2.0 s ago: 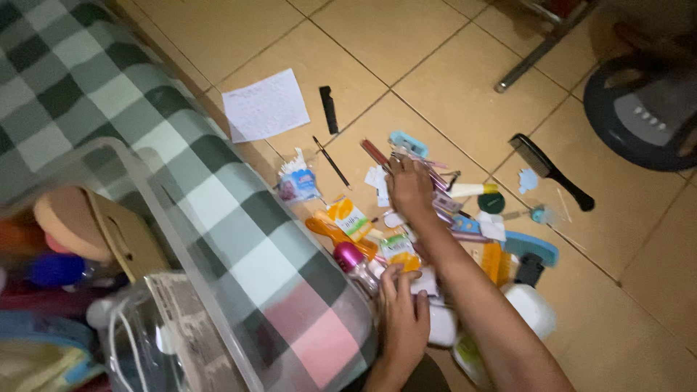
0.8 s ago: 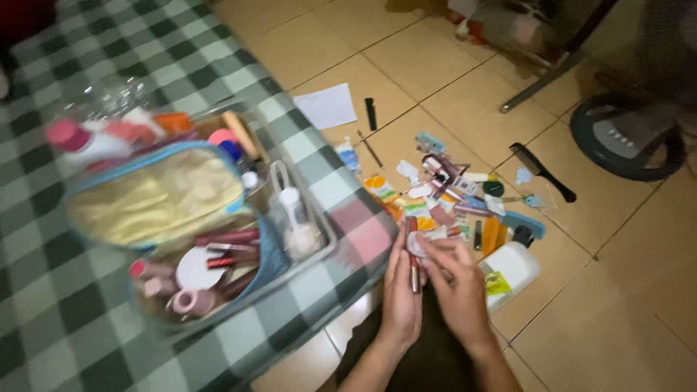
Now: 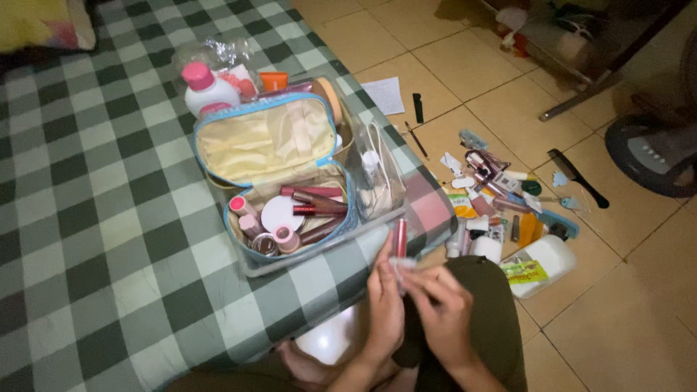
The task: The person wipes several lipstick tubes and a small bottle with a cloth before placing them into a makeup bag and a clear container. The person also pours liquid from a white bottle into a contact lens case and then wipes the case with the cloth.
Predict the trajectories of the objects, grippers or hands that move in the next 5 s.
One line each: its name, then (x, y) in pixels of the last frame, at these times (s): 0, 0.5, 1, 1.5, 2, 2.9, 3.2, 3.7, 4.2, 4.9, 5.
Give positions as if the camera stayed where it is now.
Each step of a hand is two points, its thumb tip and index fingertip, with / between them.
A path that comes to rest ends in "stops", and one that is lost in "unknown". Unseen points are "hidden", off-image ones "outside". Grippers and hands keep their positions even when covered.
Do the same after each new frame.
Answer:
red-brown lip gloss tube: (400, 253) (405, 259) (413, 269) (381, 246) (387, 246) (382, 251) (359, 249) (345, 206) (295, 201) (316, 217) (316, 217)
crumpled white wiping cloth: (402, 268) (418, 244) (437, 244) (388, 273) (386, 270) (389, 272) (406, 271) (378, 195) (460, 196) (532, 198) (523, 197)
left hand: (381, 259)/(391, 234) (408, 265)/(407, 239) (403, 258)/(421, 247) (373, 254)/(377, 228) (369, 254)/(381, 232) (367, 258)/(377, 232) (356, 255)/(345, 232) (357, 248)/(326, 233) (341, 260)/(307, 252) (471, 239)/(470, 228) (485, 220)/(485, 209)
right hand: (405, 283)/(404, 267) (423, 257)/(426, 246) (443, 229)/(426, 229) (395, 281)/(391, 276) (394, 274)/(394, 267) (396, 275)/(400, 270) (401, 269)/(406, 256) (361, 193)/(361, 175) (300, 214)/(296, 208) (515, 190)/(515, 184) (509, 191)/(515, 187)

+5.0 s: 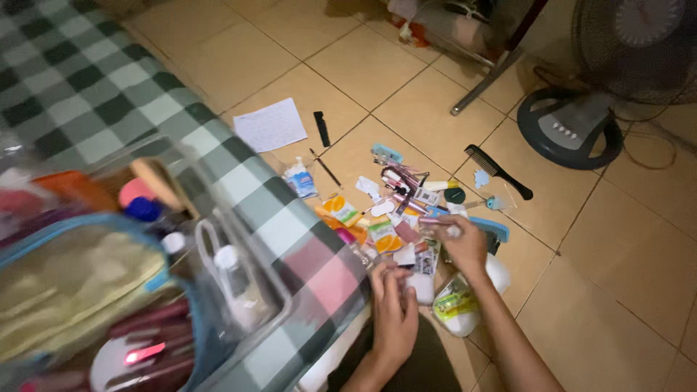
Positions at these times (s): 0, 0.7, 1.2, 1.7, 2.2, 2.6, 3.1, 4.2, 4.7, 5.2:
pink lip cream tube with white cap: hidden (402, 180) (419, 189) (421, 254) (358, 365) outside outside outside outside (338, 369)
crumpled white wiping cloth: (452, 230) (443, 200) (438, 182) (442, 277) (404, 314) (355, 369) outside (348, 341) (347, 347) (370, 318)
left hand: (407, 287)/(405, 273) (395, 230)/(390, 219) (397, 240)/(394, 229) (417, 289)/(408, 264) outside/(362, 378) outside outside outside outside outside
right hand: (436, 226)/(442, 218) (402, 178)/(394, 168) (420, 183)/(423, 174) (436, 236)/(420, 226) (421, 323)/(415, 280) (365, 372)/(362, 329) outside (356, 316)/(341, 334) (336, 348)/(331, 332) (360, 318)/(349, 324)

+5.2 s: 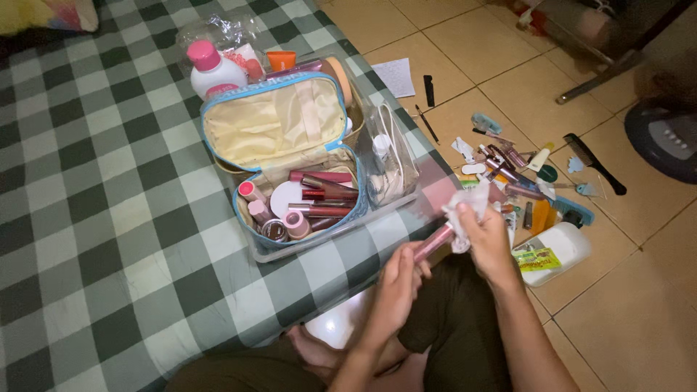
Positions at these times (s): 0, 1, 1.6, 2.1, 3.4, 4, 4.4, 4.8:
pink lip cream tube with white cap: (436, 241) (436, 241) (441, 238) (447, 250) (423, 219) (411, 248) (416, 244) (422, 240)
crumpled white wiping cloth: (466, 212) (468, 218) (475, 216) (471, 217) (436, 247) (446, 255) (458, 265) (476, 240)
left hand: (403, 248)/(428, 254) (412, 262)/(417, 248) (422, 265)/(421, 246) (438, 276)/(439, 263) (390, 252)/(382, 254) (389, 249)/(389, 237) (377, 243)/(378, 240) (401, 257)/(392, 245)
right hand: (459, 210)/(446, 216) (484, 203)/(458, 209) (485, 201)/(454, 206) (479, 203)/(453, 216) (437, 230)/(422, 223) (444, 234)/(423, 239) (451, 245)/(428, 229) (469, 223)/(454, 217)

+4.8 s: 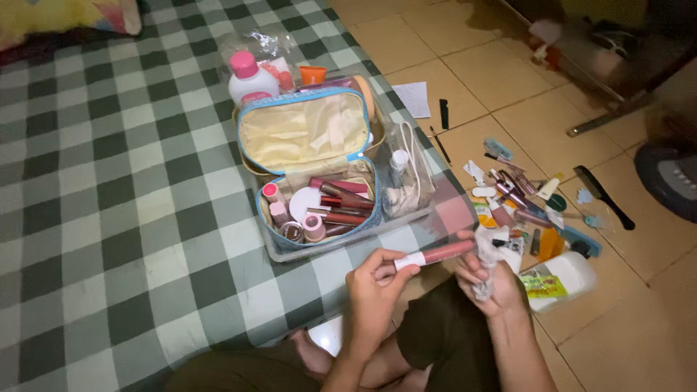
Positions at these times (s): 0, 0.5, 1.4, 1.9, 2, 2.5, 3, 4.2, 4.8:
pink lip cream tube with white cap: (435, 255) (386, 233) (339, 182) stops
small pink spray bottle: (501, 215) (501, 215) (501, 215) (501, 215) (501, 215) (503, 206) (534, 204) (452, 266) (445, 271)
crumpled white wiping cloth: (487, 259) (432, 244) (480, 254) (534, 219) (532, 218) (519, 216) (564, 208) (476, 227) (457, 234)
left hand: (414, 268)/(405, 256) (354, 252)/(354, 237) (431, 195)/(425, 193) (501, 233)/(494, 227) (501, 235)/(491, 230) (500, 222)/(494, 210) (517, 213)/(519, 204) (454, 285)/(434, 258) (437, 283)/(441, 267)
right hand: (481, 242)/(466, 235) (427, 235)/(416, 227) (486, 248)/(478, 229) (523, 215)/(524, 215) (510, 204)/(508, 202) (503, 213)/(505, 206) (575, 201)/(557, 189) (485, 216)/(464, 231) (465, 254)/(467, 231)

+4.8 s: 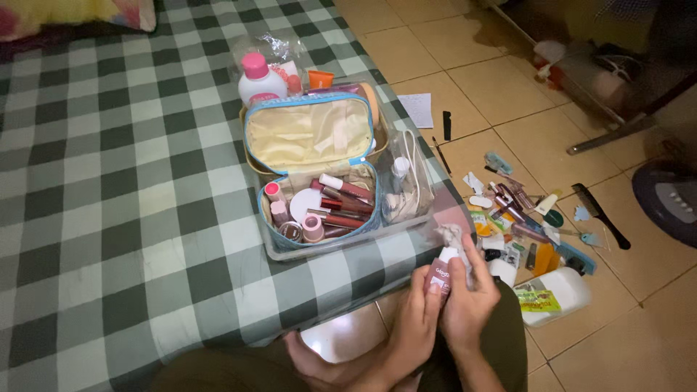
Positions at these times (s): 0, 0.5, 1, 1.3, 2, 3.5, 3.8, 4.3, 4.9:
small pink spray bottle: (440, 273) (422, 253) (438, 271) (429, 270) (444, 235) (409, 157) (408, 165) (403, 166) (398, 171)
crumpled white wiping cloth: (453, 238) (451, 249) (449, 258) (421, 254) (465, 245) (442, 150) (424, 154) (429, 149) (448, 146)
left hand: (432, 285)/(437, 270) (416, 284)/(415, 259) (428, 279)/(414, 246) (420, 282)/(427, 260) (439, 235)/(429, 213) (393, 211)/(413, 189) (394, 211)/(415, 187) (392, 212)/(411, 189) (396, 214)/(408, 193)
right hand: (460, 258)/(463, 236) (438, 269)/(433, 242) (478, 250)/(455, 261) (441, 242)/(430, 256) (447, 247)/(442, 211) (425, 151)/(423, 140) (417, 161)/(416, 146) (412, 156)/(414, 150) (412, 176)/(401, 166)

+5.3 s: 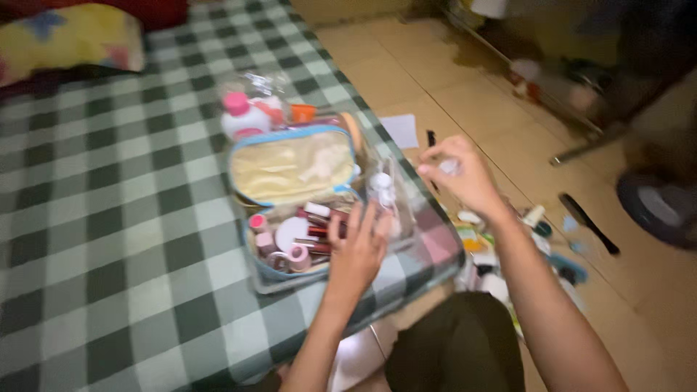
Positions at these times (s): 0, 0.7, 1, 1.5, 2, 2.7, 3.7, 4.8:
clear bottle with white cap: hidden (487, 273) (487, 273) (489, 273) (526, 250) (372, 346) (318, 322) (253, 337)
crumpled white wiping cloth: (448, 167) hidden hidden hidden (498, 280) (402, 282) (374, 311) (348, 301)
left hand: (384, 239)/(392, 214) (484, 269)/(496, 247) (479, 264)/(489, 245) (473, 276)/(481, 260) (496, 281)/(490, 240) (395, 304)/(390, 273) (328, 321)/(349, 263) (299, 308)/(331, 262)
right hand: (420, 177)/(422, 167) (471, 262)/(476, 257) (455, 266)/(467, 260) (458, 266)/(474, 268) (501, 253)/(485, 260) (429, 272)/(407, 269) (383, 344)/(376, 310) (340, 381)/(349, 302)

